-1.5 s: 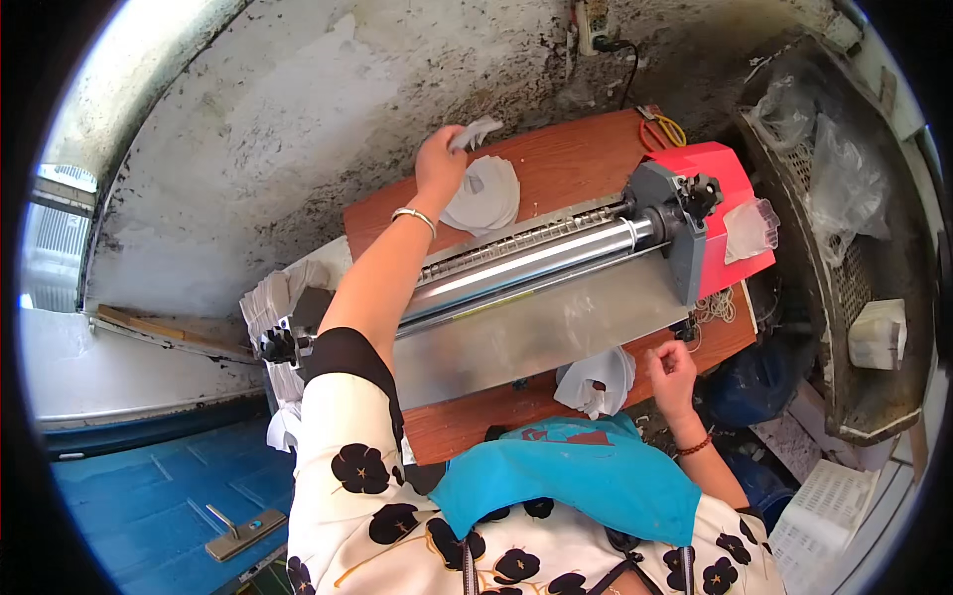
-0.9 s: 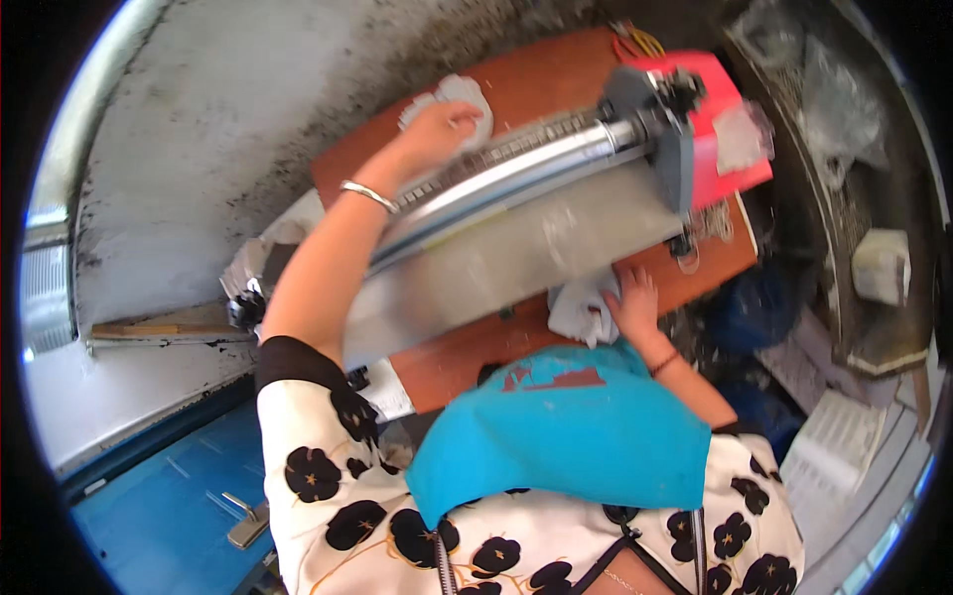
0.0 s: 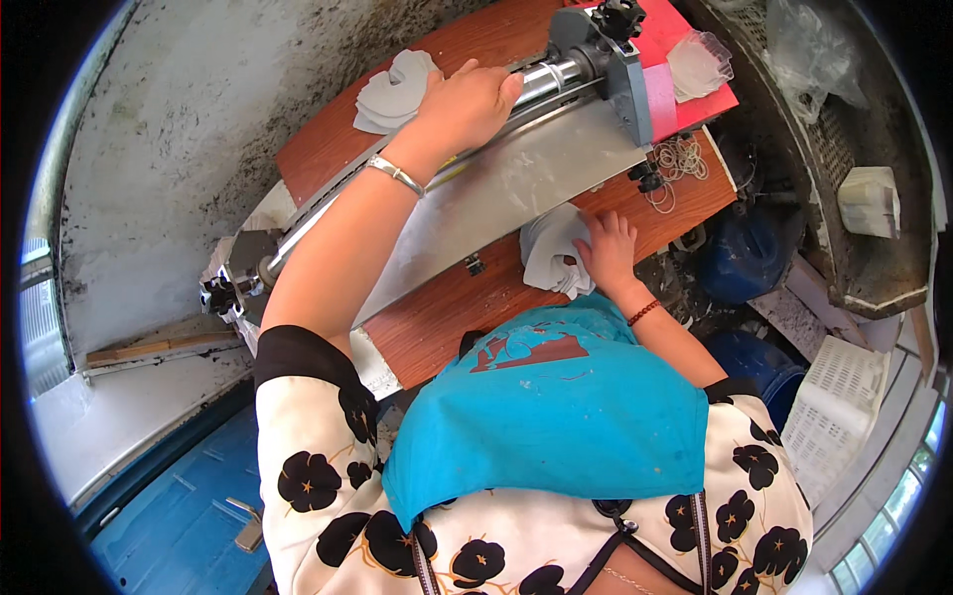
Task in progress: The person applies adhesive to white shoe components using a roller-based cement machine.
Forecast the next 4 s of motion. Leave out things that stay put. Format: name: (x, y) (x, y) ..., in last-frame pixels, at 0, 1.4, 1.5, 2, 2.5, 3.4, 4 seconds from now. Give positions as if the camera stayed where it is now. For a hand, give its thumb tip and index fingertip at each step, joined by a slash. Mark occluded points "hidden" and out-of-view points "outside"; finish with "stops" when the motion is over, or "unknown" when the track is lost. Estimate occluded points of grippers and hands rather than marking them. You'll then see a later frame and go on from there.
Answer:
stack of white U-shaped shoe pieces: (555, 247) (521, 195) (523, 195) (524, 195) (514, 190) stops
bunch of white U-shaped shoe pieces: hidden hidden hidden (466, 92) (434, 59) (439, 68) (454, 86)
left hand: (517, 82)/(502, 88) (465, 95)/(458, 115) (465, 97)/(459, 117) (454, 97)/(452, 89) (404, 67)/(425, 46) (413, 68)/(420, 49) (448, 107)/(448, 106)
right hand: (581, 243)/(586, 215) (510, 143)/(541, 154) (512, 139)/(542, 155) (522, 153)/(533, 149) (538, 155)/(545, 158) (539, 151)/(551, 161) (534, 141)/(546, 154)

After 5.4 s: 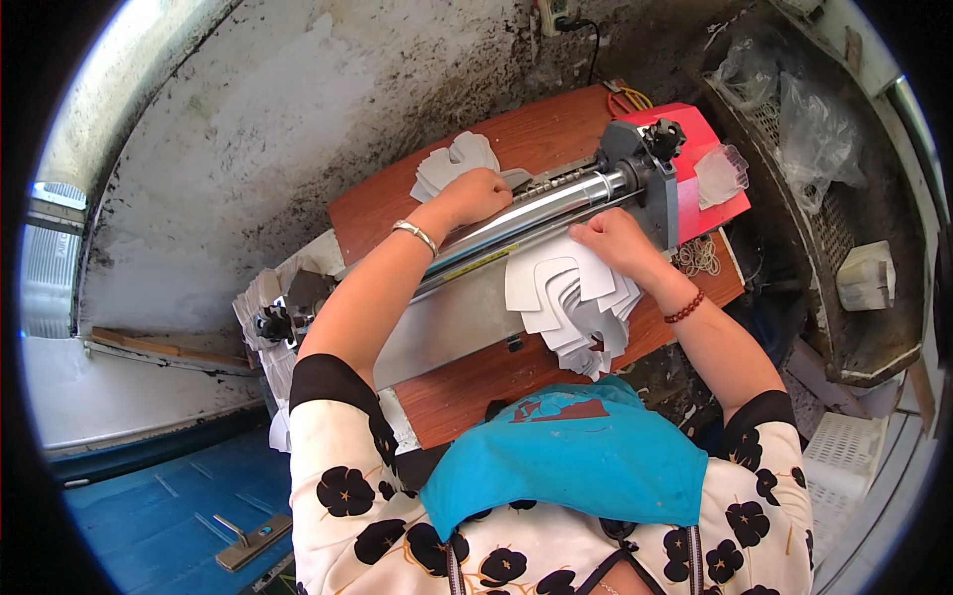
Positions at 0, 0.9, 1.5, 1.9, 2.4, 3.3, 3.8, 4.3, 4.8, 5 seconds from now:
bunch of white U-shaped shoe pieces: (512, 178) (500, 131) (497, 144) (511, 176) (491, 129) (513, 172) (519, 172) (513, 158) (513, 157) (497, 134)
left hand: (505, 197)/(505, 201) (479, 159)/(500, 139) (474, 151)/(482, 134) (498, 197)/(505, 197) (476, 158)/(495, 140) (495, 192)/(508, 194) (509, 191)/(504, 192) (491, 175)/(509, 167) (491, 164)/(486, 160) (482, 156)/(497, 141)

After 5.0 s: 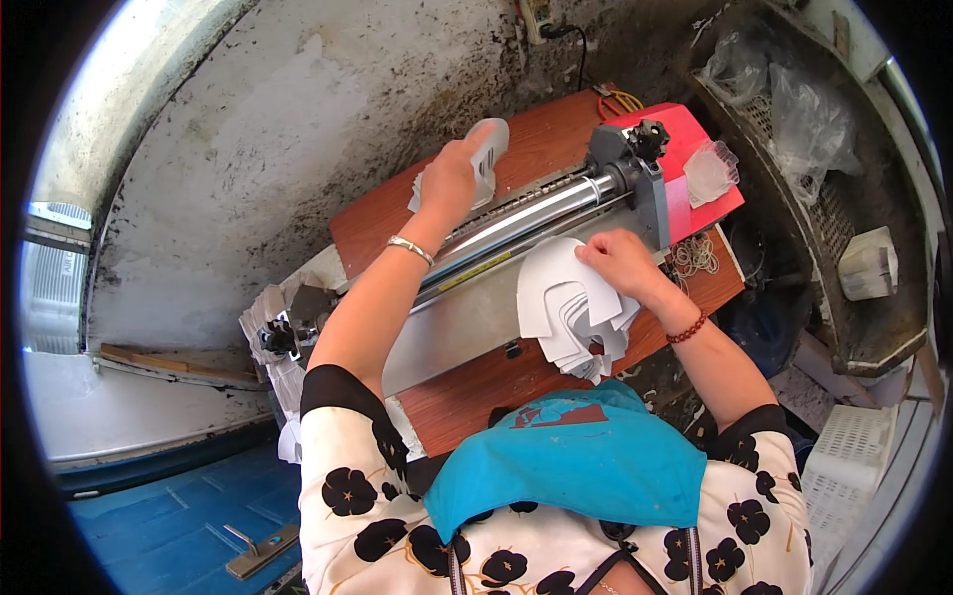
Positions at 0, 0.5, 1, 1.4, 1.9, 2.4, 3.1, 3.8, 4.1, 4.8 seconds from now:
stack of white U-shaped shoe pieces: (570, 284) (568, 282) (564, 275) (572, 279) (573, 278) (573, 274) (571, 276) (565, 267) (566, 253) hidden
bunch of white U-shaped shoe pieces: (485, 146) (508, 177) (507, 180) (502, 165) (511, 179) (495, 137) (487, 150) (495, 147) (517, 180) (442, 137)
left hand: (472, 168)/(486, 152) (499, 200)/(494, 200) (491, 199)/(504, 197) (481, 172)/(482, 155) (504, 202)/(504, 202) (473, 165)/(487, 138) (461, 155)/(463, 137) (477, 157)/(484, 137) (503, 204)/(506, 200) (420, 147)/(412, 125)
right hand: (579, 249)/(592, 261) (579, 246)/(587, 256) (575, 236)/(589, 249) (585, 251)/(594, 259) (580, 238)/(590, 248) (579, 237)/(596, 254) (586, 243)/(598, 255) (585, 240)/(592, 236) (581, 230)/(587, 229) (641, 301)/(645, 300)

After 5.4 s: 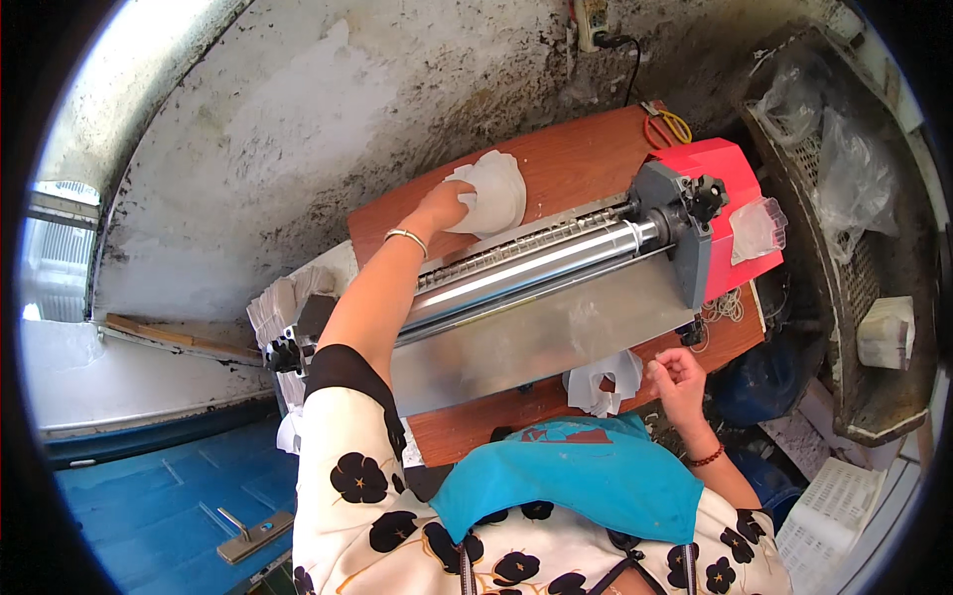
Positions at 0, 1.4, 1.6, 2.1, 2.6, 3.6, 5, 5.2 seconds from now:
stack of white U-shaped shoe pieces: (603, 379) (603, 379) (603, 379) (603, 379) (603, 379) (597, 374) (594, 332) (587, 331)
bunch of white U-shaped shoe pieces: hidden hidden hidden hidden hidden hidden (521, 178) (533, 212)
left hand: (466, 213)/(477, 194) (463, 225)/(467, 217) (476, 226)/(479, 213) (453, 252)/(459, 228) (464, 319)/(473, 293) (471, 347)/(483, 327) (509, 181)/(531, 164) (524, 223)/(531, 223)
right hand: (655, 364)/(661, 360) (778, 219)/(774, 210) (763, 224)/(762, 215) (782, 219)/(781, 213) (633, 365)/(640, 350) (615, 373)/(623, 361) (612, 301)/(616, 316) (610, 293)/(612, 319)

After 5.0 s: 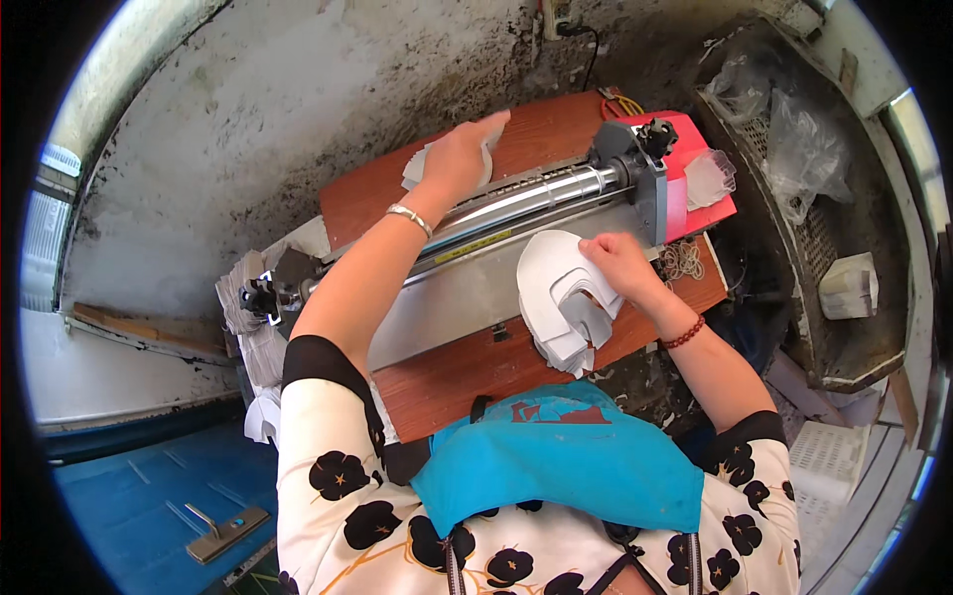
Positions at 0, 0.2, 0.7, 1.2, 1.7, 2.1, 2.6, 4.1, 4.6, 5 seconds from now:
stack of white U-shaped shoe pieces: (563, 278) (556, 276) (545, 266) (550, 271) (546, 271) (536, 277) (535, 280) (546, 269) (551, 272) (547, 262)
bunch of white U-shaped shoe pieces: (488, 140) (499, 174) (512, 174) (507, 164) (502, 167) (505, 168) (507, 170) (495, 139) (494, 148) (498, 171)
left hand: (478, 142)/(498, 128) (491, 182)/(497, 185) (501, 181)/(492, 183) (481, 168)/(495, 167) (504, 185)/(498, 192) (508, 183)/(502, 197) (512, 182)/(506, 197) (479, 160)/(498, 150) (470, 143)/(474, 132) (496, 190)/(495, 191)
right hand: (578, 246)/(582, 263) (575, 237)/(579, 263) (570, 237)/(572, 245) (575, 240)/(581, 264) (571, 242)/(577, 255) (562, 255)/(572, 258) (561, 262)/(558, 265) (565, 225)/(569, 251) (565, 242)/(569, 258) (562, 225)/(562, 244)

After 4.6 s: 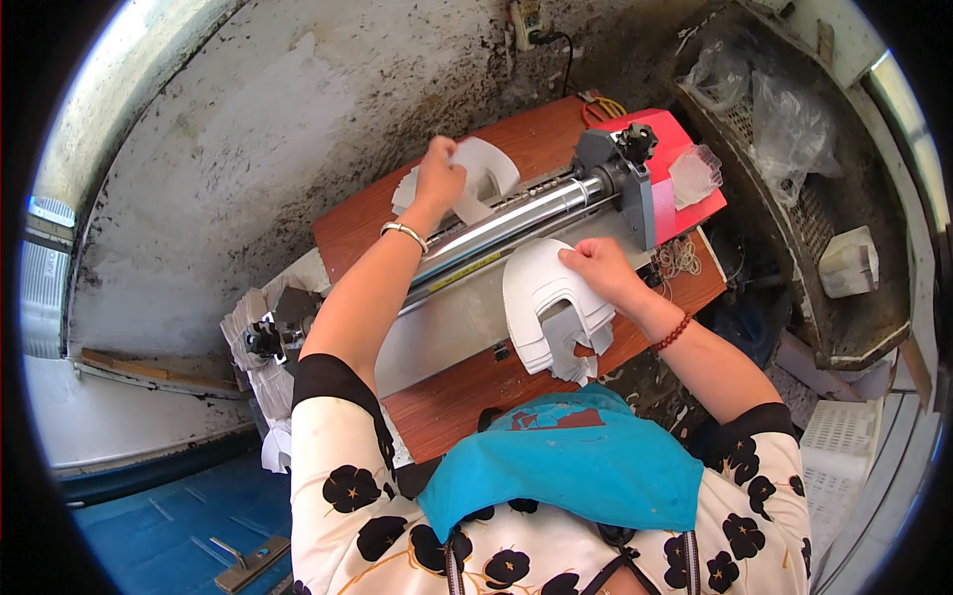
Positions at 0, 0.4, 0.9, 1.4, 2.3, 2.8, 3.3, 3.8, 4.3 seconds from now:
bunch of white U-shaped shoe pieces: (482, 167) (489, 189) (481, 146) (494, 184) (494, 190) (475, 150) (494, 188) (480, 157) (497, 186)
left hand: (458, 164)/(461, 152) (489, 209)/(488, 209) (465, 170)/(487, 146) (497, 206)/(497, 201) (481, 203)/(485, 202) (459, 162)/(469, 137) (478, 196)/(473, 193) (452, 170)/(475, 144) (489, 203)/(484, 202)
right hand: (560, 255)/(566, 270) (556, 239)/(558, 257) (560, 238)/(570, 261) (555, 237)/(559, 252) (553, 233)/(568, 253) (557, 249)/(563, 255) (552, 257)/(560, 260) (568, 257)/(577, 270) (559, 244)/(565, 257)

